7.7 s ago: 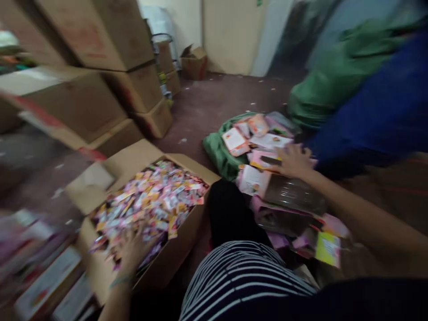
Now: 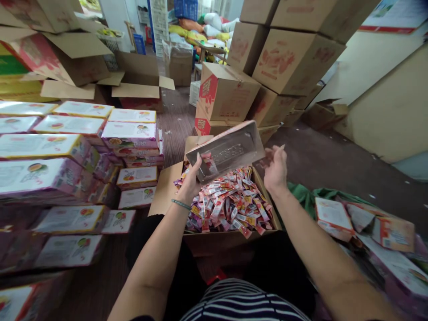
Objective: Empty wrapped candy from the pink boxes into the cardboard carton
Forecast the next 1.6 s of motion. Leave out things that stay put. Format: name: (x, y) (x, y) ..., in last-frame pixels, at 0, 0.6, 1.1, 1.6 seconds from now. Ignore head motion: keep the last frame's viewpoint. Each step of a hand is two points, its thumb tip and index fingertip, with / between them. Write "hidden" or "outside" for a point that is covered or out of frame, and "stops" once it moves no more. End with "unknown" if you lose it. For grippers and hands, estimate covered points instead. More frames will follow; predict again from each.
pink and orange candy box: (226, 152) (198, 142) (172, 133) (158, 131)
right hand: (277, 152)/(269, 152) (207, 177)/(205, 176) (207, 195)/(208, 185) (195, 219)/(190, 215)

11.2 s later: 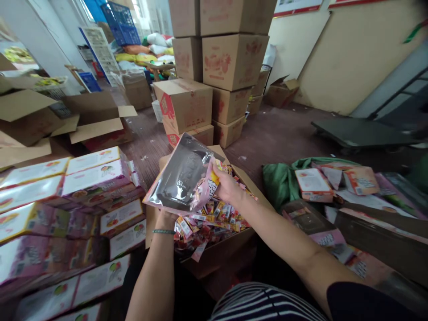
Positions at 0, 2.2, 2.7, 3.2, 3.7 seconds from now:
pile of wrapped candy: (211, 218) (212, 202) (213, 207) (210, 207) (211, 215)
right hand: (209, 162)/(202, 167) (194, 214)/(191, 197) (223, 218)/(223, 208) (223, 215)/(222, 203) (200, 183)/(201, 174)

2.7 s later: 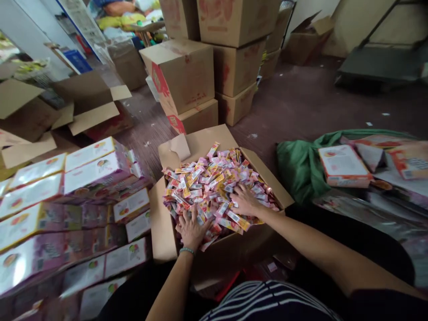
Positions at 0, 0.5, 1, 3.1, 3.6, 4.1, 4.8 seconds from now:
brown cardboard carton: (217, 201) (217, 201) (217, 201) (208, 186) (213, 192) (207, 198) (209, 190)
pile of wrapped candy: (217, 194) (214, 195) (215, 201) (207, 177) stops
left hand: (208, 216)/(192, 203) (194, 218)/(188, 205) (195, 179)/(185, 170) (230, 206)/(229, 191) (227, 207)/(228, 202) (197, 179)/(191, 174) (197, 190)/(194, 180)
right hand: (229, 206)/(228, 196) (228, 204)/(227, 192) (202, 170)/(203, 160) unknown

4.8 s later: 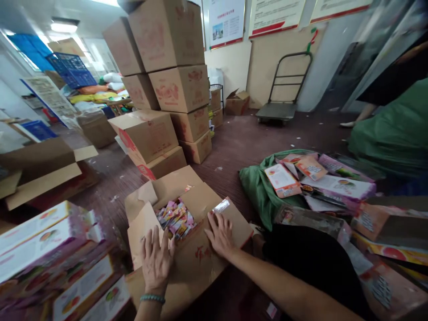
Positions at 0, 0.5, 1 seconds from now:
brown cardboard carton: (184, 236) (189, 238) (193, 238)
left hand: (168, 239)/(165, 229) (179, 257)/(165, 247) (182, 261)/(168, 251)
right hand: (203, 229)/(207, 213) (199, 220)/(201, 213) (208, 164)/(199, 176)

